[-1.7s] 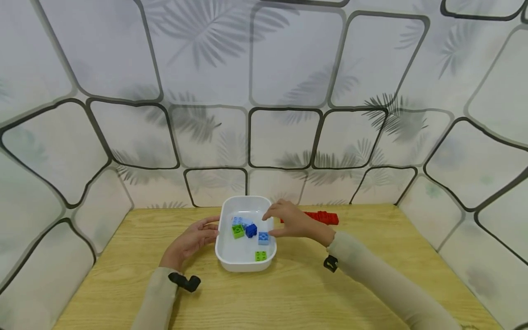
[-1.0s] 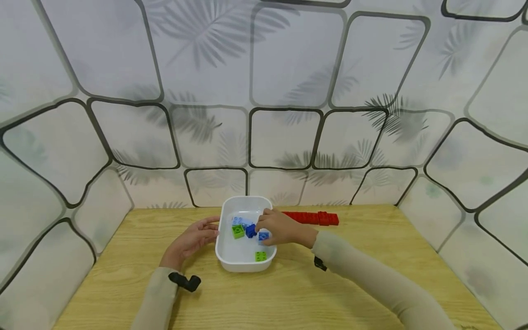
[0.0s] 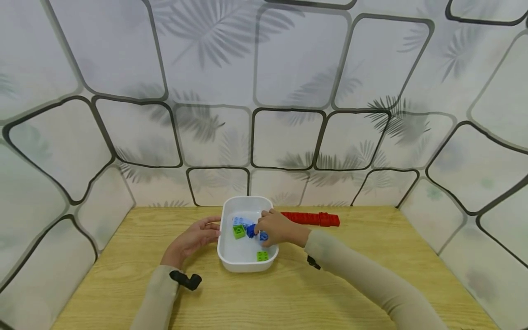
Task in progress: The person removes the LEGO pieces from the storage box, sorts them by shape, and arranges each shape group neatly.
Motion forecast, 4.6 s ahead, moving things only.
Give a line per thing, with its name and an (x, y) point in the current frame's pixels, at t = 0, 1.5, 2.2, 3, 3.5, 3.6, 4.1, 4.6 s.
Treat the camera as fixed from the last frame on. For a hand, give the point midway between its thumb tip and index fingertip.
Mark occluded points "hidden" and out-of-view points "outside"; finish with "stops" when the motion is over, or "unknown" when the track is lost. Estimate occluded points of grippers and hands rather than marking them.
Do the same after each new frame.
light blue LEGO brick: (264, 237) (271, 221) (291, 225) (292, 240) (294, 238) (294, 238) (292, 233) (289, 230)
right hand: (259, 241) (269, 223) (290, 226) (293, 238) (296, 237) (296, 236) (295, 232) (292, 229)

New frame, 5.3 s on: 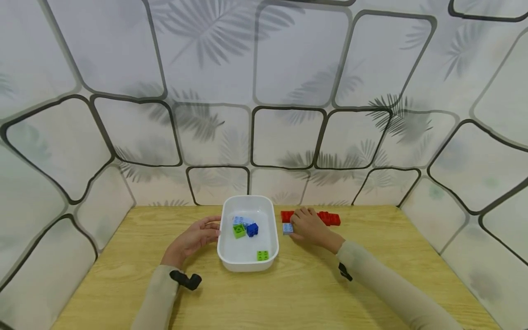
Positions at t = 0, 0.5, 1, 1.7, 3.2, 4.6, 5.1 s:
lime green LEGO brick: (262, 256) (262, 256) (262, 256) (262, 256) (259, 250) (253, 242) (254, 236)
right hand: (291, 229) (291, 229) (286, 226) (269, 223) (258, 249) (253, 241) (254, 236)

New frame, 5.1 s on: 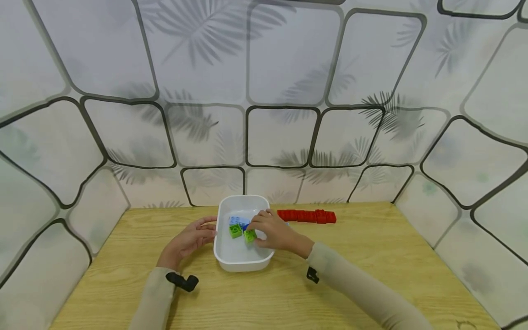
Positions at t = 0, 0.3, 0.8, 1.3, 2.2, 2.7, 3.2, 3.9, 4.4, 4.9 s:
lime green LEGO brick: (250, 236) (254, 230) (272, 217) (295, 216) (294, 228) stops
right hand: (250, 236) (254, 230) (273, 218) (294, 217) (295, 228) (294, 228) (293, 227) (294, 225) (286, 219) (262, 221)

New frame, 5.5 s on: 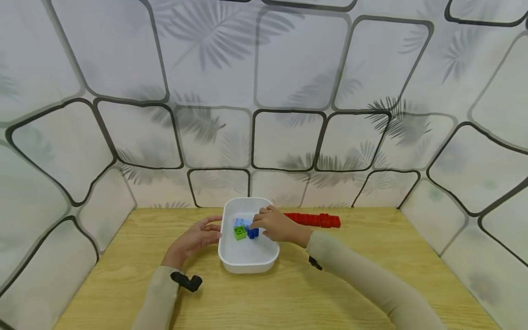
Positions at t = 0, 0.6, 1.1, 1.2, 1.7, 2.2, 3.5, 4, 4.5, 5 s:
dark blue LEGO brick: (252, 232) (253, 233) (255, 234) (255, 235) (256, 238) (257, 235) (303, 225) (312, 232) stops
right hand: (257, 232) (255, 232) (255, 232) (255, 233) (254, 239) (255, 237) (303, 225) (312, 232) stops

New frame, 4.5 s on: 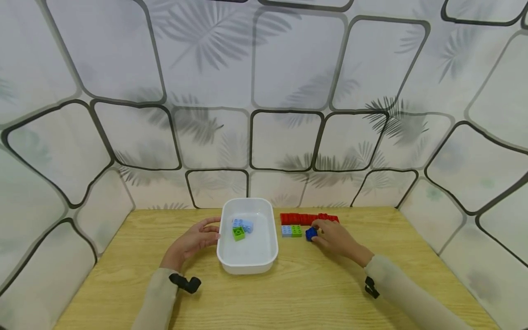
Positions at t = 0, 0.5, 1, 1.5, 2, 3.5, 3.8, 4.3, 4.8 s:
right hand: (311, 233) (312, 234) (310, 232) (308, 232) (307, 232) (275, 216) (261, 220) (251, 224) (248, 225)

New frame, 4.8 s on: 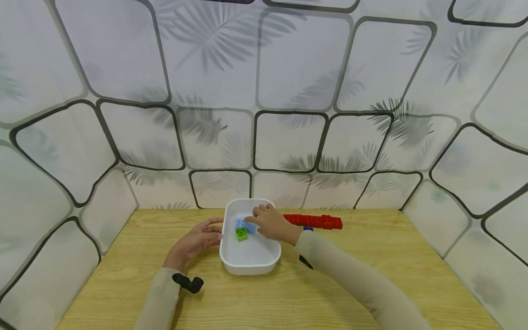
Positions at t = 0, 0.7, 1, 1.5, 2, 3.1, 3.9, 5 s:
light blue LEGO brick: (250, 228) (250, 229) (251, 229) (252, 230) (253, 227) (266, 215) (300, 220) (325, 235)
right hand: (251, 226) (250, 227) (251, 227) (252, 227) (253, 225) (267, 216) (300, 220) (325, 234)

